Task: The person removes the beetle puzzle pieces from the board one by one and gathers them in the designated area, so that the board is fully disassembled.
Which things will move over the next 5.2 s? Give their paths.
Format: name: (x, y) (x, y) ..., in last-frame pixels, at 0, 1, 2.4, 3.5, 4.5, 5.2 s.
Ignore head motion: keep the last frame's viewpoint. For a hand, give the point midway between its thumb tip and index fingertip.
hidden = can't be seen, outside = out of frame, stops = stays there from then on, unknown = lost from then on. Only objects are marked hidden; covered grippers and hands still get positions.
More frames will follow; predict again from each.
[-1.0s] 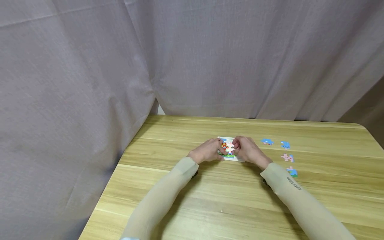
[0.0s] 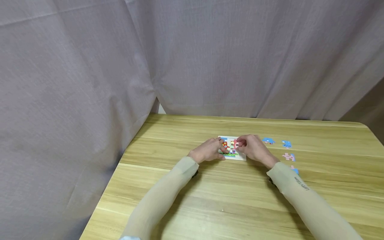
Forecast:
red and yellow puzzle piece: (236, 144) (257, 150) (271, 151) hidden (270, 151) (270, 151)
right hand: (243, 146) (262, 151) (277, 152) (255, 151) (239, 155) (239, 154)

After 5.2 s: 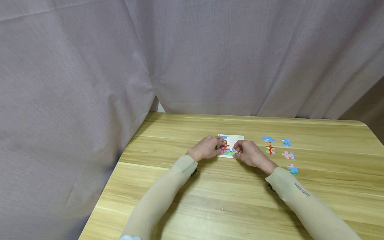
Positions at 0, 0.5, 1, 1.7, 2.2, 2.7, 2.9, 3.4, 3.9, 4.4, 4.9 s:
green and purple puzzle piece: (230, 153) (231, 153) (230, 153) (231, 153) (231, 152) (231, 152) (231, 152) (232, 153) (241, 153) (251, 155) (263, 159)
right hand: (239, 153) (239, 153) (239, 152) (239, 153) (239, 152) (239, 152) (239, 152) (240, 153) (249, 154) (258, 156) (270, 161)

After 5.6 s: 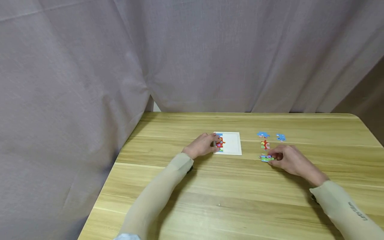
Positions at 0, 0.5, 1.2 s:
right hand: (272, 159) (273, 160) (261, 153)

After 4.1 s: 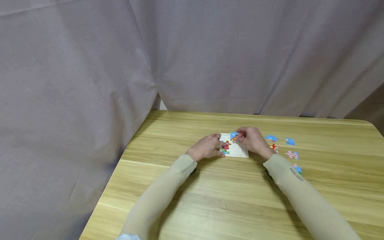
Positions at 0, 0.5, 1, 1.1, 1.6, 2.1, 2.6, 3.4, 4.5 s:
blue and orange puzzle piece: (235, 137) (248, 137) (256, 137) stops
right hand: (242, 135) (255, 136) (263, 136) (263, 136) (263, 137) (263, 136) (261, 136) (240, 141) (236, 144)

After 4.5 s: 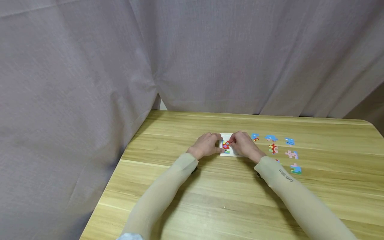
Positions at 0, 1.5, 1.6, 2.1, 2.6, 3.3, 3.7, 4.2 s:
red multicolored puzzle piece: (226, 144) (226, 143) (227, 143) (233, 142) (245, 143) (256, 147) stops
right hand: (236, 144) (237, 143) (237, 143) (243, 143) (254, 145) (265, 149) stops

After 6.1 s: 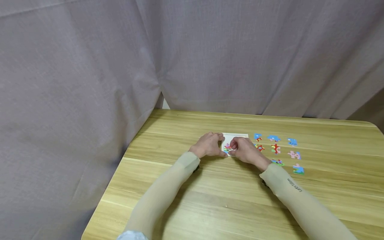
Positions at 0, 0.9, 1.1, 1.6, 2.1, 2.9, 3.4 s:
pink, green and blue puzzle piece: (227, 149) (226, 149) (227, 148) (234, 150) (245, 152) (258, 160) (258, 160)
right hand: (235, 150) (234, 150) (235, 150) (241, 151) (252, 154) (265, 163) (265, 162)

